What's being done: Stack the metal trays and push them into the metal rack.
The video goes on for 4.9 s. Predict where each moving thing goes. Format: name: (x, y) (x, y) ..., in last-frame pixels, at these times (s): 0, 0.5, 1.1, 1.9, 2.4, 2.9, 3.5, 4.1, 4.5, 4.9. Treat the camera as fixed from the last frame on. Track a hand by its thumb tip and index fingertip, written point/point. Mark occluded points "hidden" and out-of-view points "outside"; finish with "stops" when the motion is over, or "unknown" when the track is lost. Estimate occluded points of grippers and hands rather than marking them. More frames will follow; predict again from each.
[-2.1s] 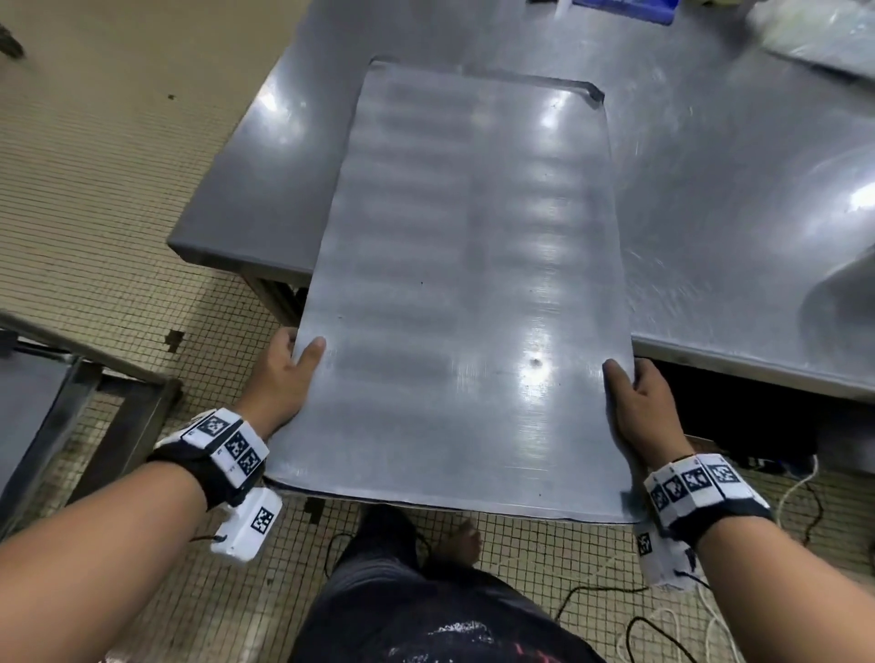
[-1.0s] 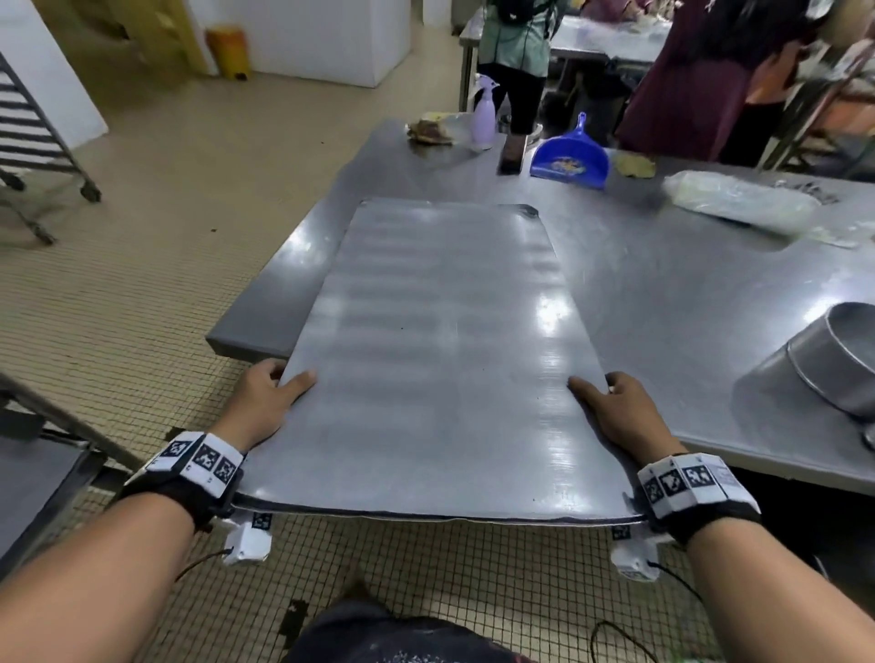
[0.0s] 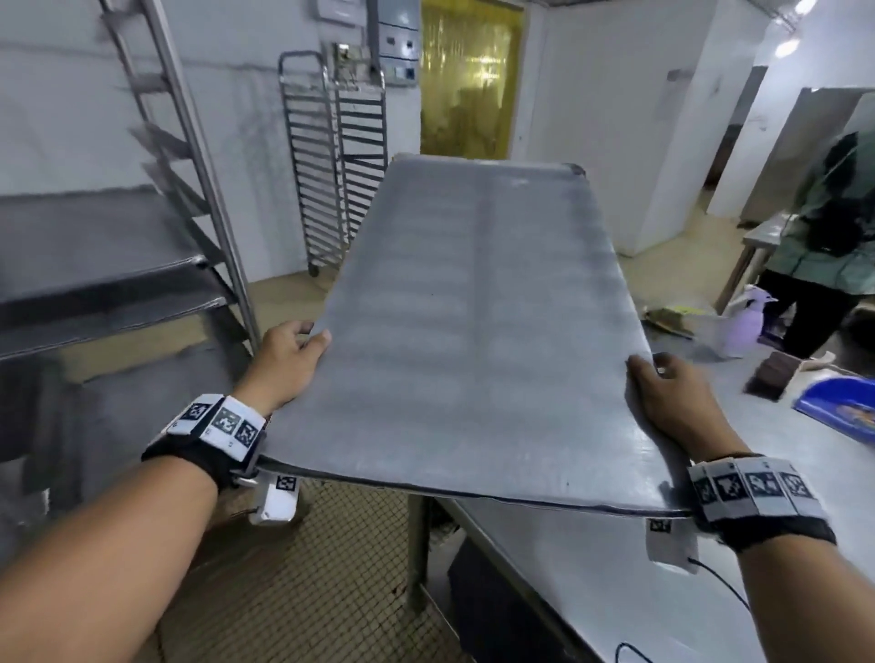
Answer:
stack of flat metal trays: (481, 301) (348, 359) (174, 540) (206, 584) (146, 523) (85, 468) (98, 429) (111, 397) (115, 390) (115, 378)
left hand: (326, 331)/(325, 334) (109, 485)/(111, 492) outside outside outside outside outside outside outside outside
right hand: (633, 357)/(635, 376) (512, 363)/(525, 390) (402, 446)/(423, 468) (401, 492)/(428, 513) (341, 455)/(367, 478) (267, 430)/(289, 450) (241, 405)/(266, 412) (231, 383)/(257, 387) (229, 379)/(253, 381) (225, 369)/(246, 373)

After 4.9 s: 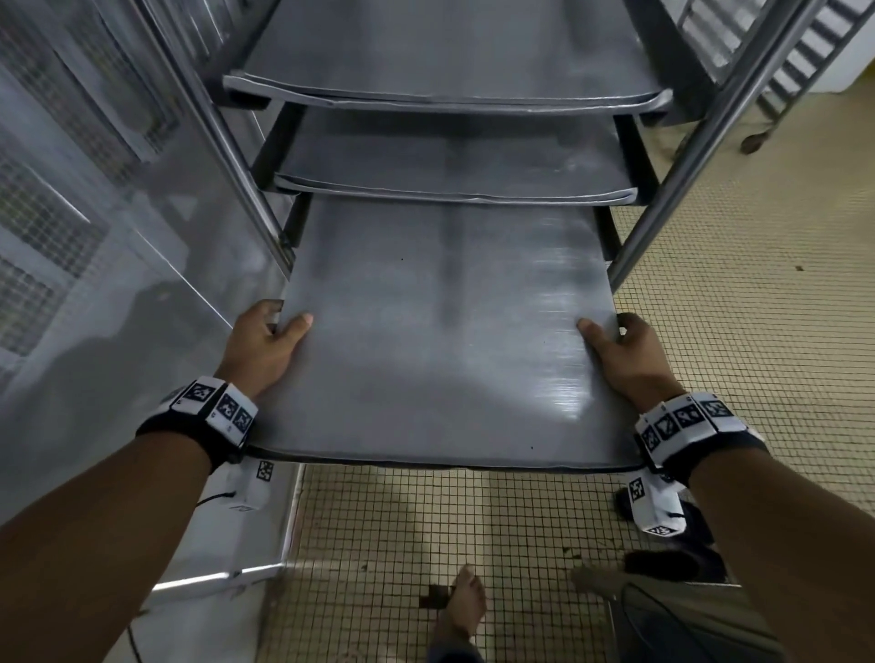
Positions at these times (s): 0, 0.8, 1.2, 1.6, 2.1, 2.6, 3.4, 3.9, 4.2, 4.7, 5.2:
stack of flat metal trays: (451, 271) (448, 256) (437, 265) (439, 265) (445, 232) (446, 230) (450, 227) (451, 156) (451, 91) (439, 22) outside
tall metal tray rack: (451, 68) (451, 68) (451, 68) (451, 68) (451, 68) (451, 68) outside outside outside outside outside
left hand: (309, 314)/(303, 316) (320, 363)/(303, 312) (409, 441)/(396, 394) (400, 439)/(398, 406) (405, 342)/(407, 321) (410, 267)/(411, 257) outside outside outside outside outside
right hand: (582, 318)/(599, 327) (569, 365)/(610, 340) (444, 431)/(465, 400) (453, 435)/(459, 407) (469, 339)/(468, 317) (480, 267)/(473, 251) outside outside outside outside outside

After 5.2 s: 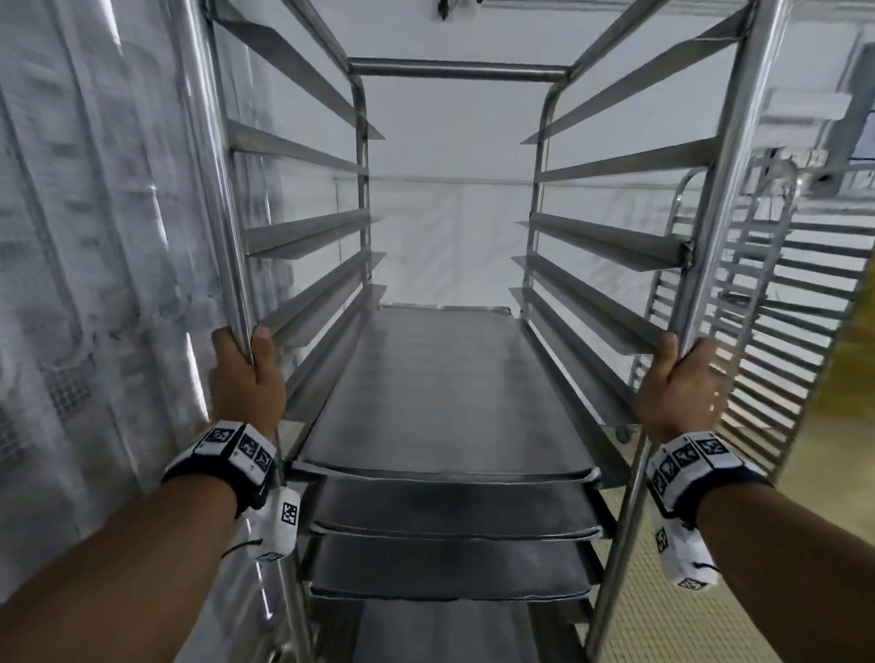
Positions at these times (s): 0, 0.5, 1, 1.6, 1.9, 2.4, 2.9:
stack of flat metal trays: (451, 565) (473, 456) (445, 384) (432, 346) (435, 333) (441, 320) (440, 316)
tall metal tray rack: (446, 403) (462, 352) (442, 313) (434, 290) (436, 283) (441, 274) (439, 273)
left hand: (256, 328)/(246, 338) (332, 291)/(319, 298) (345, 262)/(336, 269) (353, 247)/(347, 254) (362, 243)/(357, 251) (374, 239)/(369, 248) (376, 238)/(372, 246)
right hand: (681, 337)/(686, 356) (620, 290)/(627, 306) (553, 266)/(561, 278) (521, 253)/(529, 263) (516, 247)/(523, 259) (513, 242)/(516, 255) (510, 242)/(513, 253)

